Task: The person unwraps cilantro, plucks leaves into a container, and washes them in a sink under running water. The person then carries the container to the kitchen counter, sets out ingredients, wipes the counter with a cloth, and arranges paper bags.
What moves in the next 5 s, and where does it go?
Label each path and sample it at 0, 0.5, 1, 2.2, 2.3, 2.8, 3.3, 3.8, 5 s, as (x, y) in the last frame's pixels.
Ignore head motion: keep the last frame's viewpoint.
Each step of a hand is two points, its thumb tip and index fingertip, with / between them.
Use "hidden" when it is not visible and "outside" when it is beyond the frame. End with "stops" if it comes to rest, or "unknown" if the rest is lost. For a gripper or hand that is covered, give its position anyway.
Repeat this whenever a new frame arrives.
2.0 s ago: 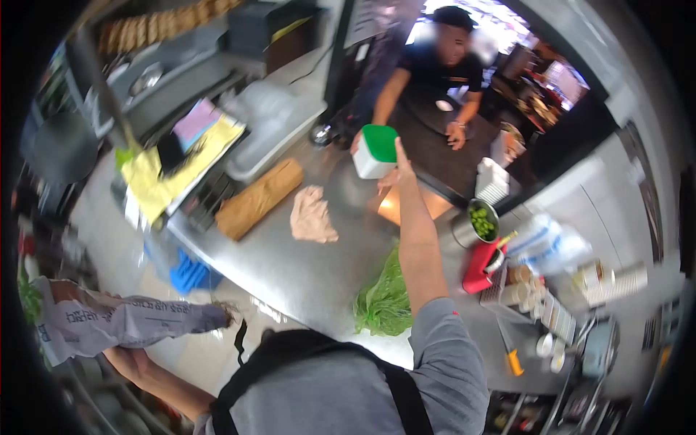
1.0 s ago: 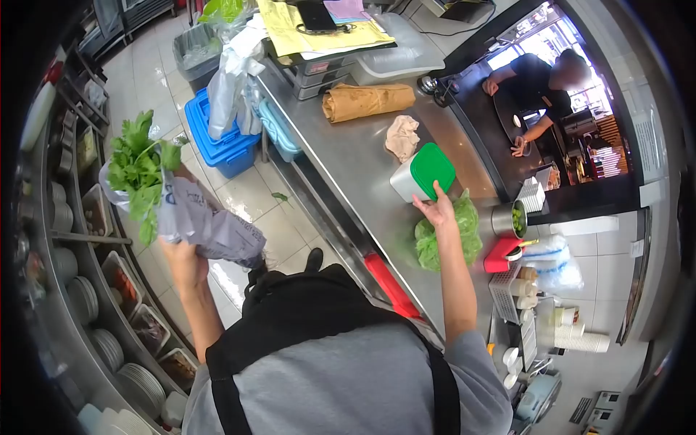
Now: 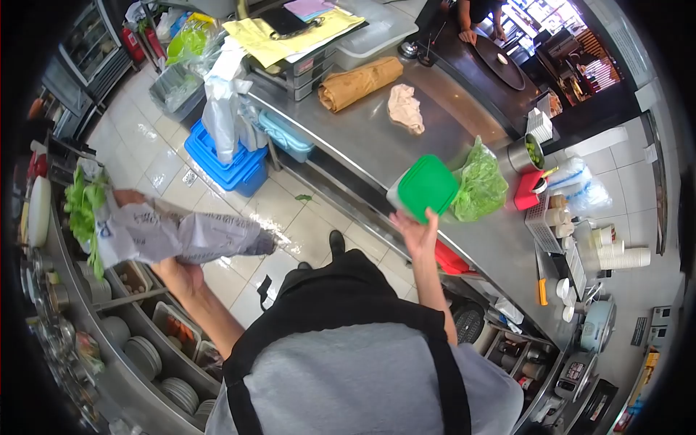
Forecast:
white tub with green lid: (424, 189) (332, 184) hidden hidden hidden hidden hidden hidden hidden
bunch of cilantro: (158, 231) (157, 263) (235, 216) (573, 296) (571, 292) (544, 257) (573, 267) stops
newspaper wrapping: (176, 234) (171, 260) (239, 216) (574, 297) (573, 293) (547, 256) (576, 267) stops
plastic bag of lettuce: (478, 185) (478, 185) (478, 185) (488, 181) (485, 175) (474, 135) (468, 137) stops
thin yellow rubber band: hidden hidden hidden hidden hidden hidden hidden (505, 237) (500, 264)
left hand: (167, 240)/(148, 223) (162, 244)/(143, 237) (257, 188)/(235, 173) (479, 216)/(488, 214) (478, 204)/(488, 204) (472, 169)/(476, 165) (503, 248)/(507, 245) (498, 239)/(497, 237) (485, 272)/(487, 261)
right hand: (428, 211)/(416, 204) (343, 188)/(337, 188) (333, 176)/(327, 172) (507, 308)/(510, 298) (508, 293)/(510, 283) (498, 239)/(499, 234) (519, 264)/(519, 260) (508, 245)/(509, 239) (500, 284)/(507, 283)

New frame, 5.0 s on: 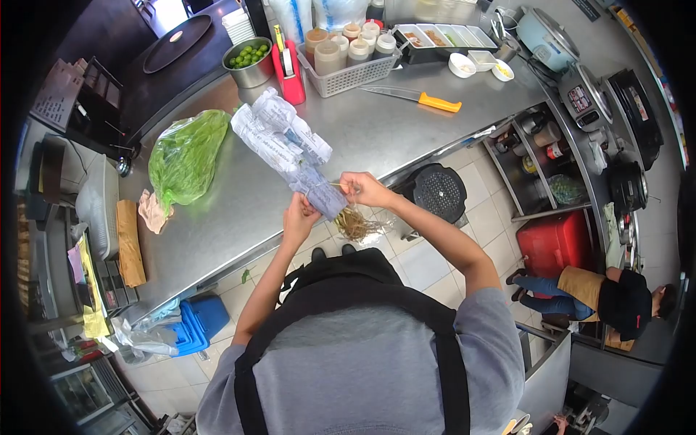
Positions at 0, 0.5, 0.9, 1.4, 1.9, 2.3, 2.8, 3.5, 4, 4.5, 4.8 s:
bunch of cilantro: (291, 154) (291, 154) (291, 154) (291, 154) (291, 154) (291, 154) (291, 154) (291, 154) (284, 162) (232, 191) (236, 190)
newspaper wrapping: (289, 150) (289, 150) (289, 150) (289, 150) (289, 150) (289, 150) (289, 150) (289, 150) (281, 161) (248, 172) (255, 176)
thin yellow rubber band: (321, 189) (333, 206) (344, 221) (358, 243) (351, 272) (342, 275) (346, 299) hidden hidden hidden hidden
left hand: (322, 212)/(307, 207) (312, 218)/(312, 218) (325, 235)/(326, 236) (325, 264)/(335, 257) (341, 275)/(343, 272) (337, 272)/(336, 271) (341, 291)/(339, 291) outside/(219, 387) (317, 199)/(276, 183) (248, 233)/(229, 212) (232, 230)/(217, 208)
right hand: (349, 201)/(351, 192) (356, 204)/(350, 202) (362, 212)/(362, 216) (389, 241)/(389, 243) (360, 280)/(361, 282) (350, 280)/(346, 278) (360, 306)/(353, 303) (326, 374)/(319, 375) (296, 148)/(304, 135) (281, 181)/(281, 164) (286, 194)/(292, 175)

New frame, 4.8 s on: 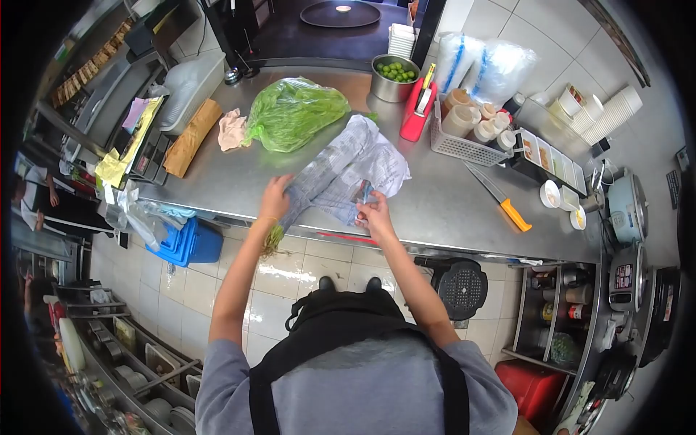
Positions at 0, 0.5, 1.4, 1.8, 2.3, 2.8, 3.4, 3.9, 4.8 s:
bunch of cilantro: (321, 172) (347, 175) (358, 171) (362, 160) stops
newspaper wrapping: (348, 174) (370, 195) (383, 201) (374, 206) (380, 205) stops
small white rectangular container: (569, 199) (569, 199) (569, 199) (569, 199) (568, 200) (579, 197) (462, 178) stops
left hand: (291, 199)/(292, 172) (318, 182)/(309, 166) (330, 176)/(333, 159) (310, 151)/(311, 145) (327, 146)/(332, 140) (329, 144)/(327, 133) (332, 125)/(332, 111) (350, 144)/(351, 141) (349, 161)/(348, 156)
right hand: (357, 205)/(371, 194) (378, 246)/(388, 234) (387, 217)/(395, 201) (535, 206)/(540, 197) (567, 209)/(566, 206) (582, 210)/(582, 204) (454, 198)/(454, 186) (414, 206)/(412, 189) (386, 164)/(387, 153)

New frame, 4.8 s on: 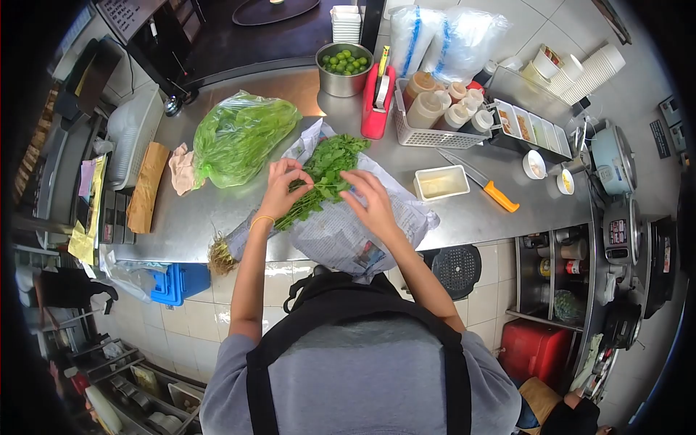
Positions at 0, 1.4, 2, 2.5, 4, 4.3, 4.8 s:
cilantro leaf sprig: (335, 185) (419, 167) (438, 189) stops
left hand: (309, 189)/(307, 184) (306, 189)/(305, 171) (314, 186)/(317, 181) (318, 195)/(321, 190) (319, 163)/(317, 157) (312, 164)/(309, 160) (315, 164)/(315, 161)
right hand: (350, 191)/(348, 179) (417, 154)/(418, 151) (461, 178)/(469, 169) (357, 199)/(353, 192) (350, 168)/(350, 160) (353, 182)/(355, 179) (348, 177)/(351, 156)

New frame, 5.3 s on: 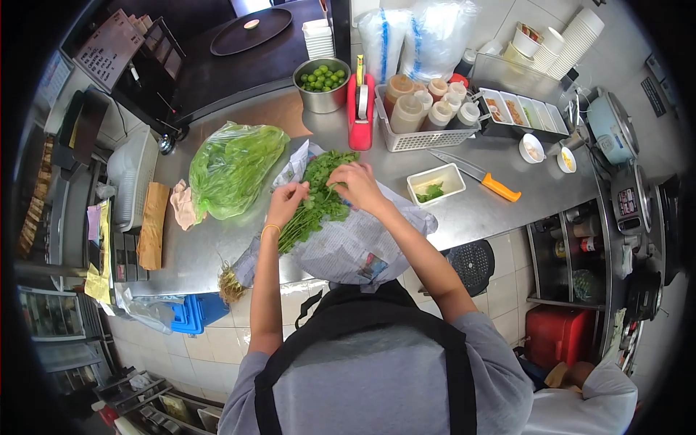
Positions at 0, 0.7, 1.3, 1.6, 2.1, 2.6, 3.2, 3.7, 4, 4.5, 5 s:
cilantro leaf sprig: hidden (344, 199) (366, 206) (428, 188) (433, 186) stops
left hand: (306, 186)/(306, 197) (334, 200)/(334, 196) (353, 211)/(352, 205) (344, 230)/(344, 216) (280, 268)/(303, 262) (290, 253)/(281, 233) (300, 190)/(297, 187) (303, 192)/(303, 188) (301, 198)/(299, 194) (307, 202)/(299, 202) (301, 200)/(299, 195)
right hand: (336, 188)/(332, 184) (352, 196)/(347, 197) (375, 207)/(373, 196) (430, 184)/(433, 173) (273, 321)/(245, 298) (272, 199)/(247, 170) (327, 191)/(328, 187) (320, 183)/(322, 179) (327, 177)/(323, 179) (321, 176)/(319, 176) (318, 192)/(313, 184)

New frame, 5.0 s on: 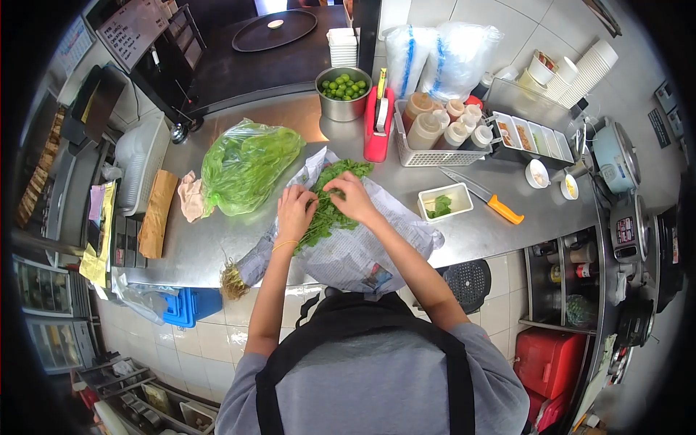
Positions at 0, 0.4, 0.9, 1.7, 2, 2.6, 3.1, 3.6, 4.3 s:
left hand: (315, 205)/(313, 200) (316, 206)/(314, 199) (318, 206)/(317, 200) (313, 200)/(310, 194) (319, 205)/(321, 200) (329, 217)/(320, 217) (332, 191)/(329, 187) (336, 195)/(332, 192) (332, 191)/(329, 186)
right hand: (332, 198)/(328, 191) (322, 199)/(324, 195) (332, 188)/(335, 185) (468, 183)/(473, 175) (421, 181)/(420, 177) (349, 198)/(350, 190) (353, 210)/(353, 205) (366, 189)/(364, 184) (373, 193)/(371, 187)

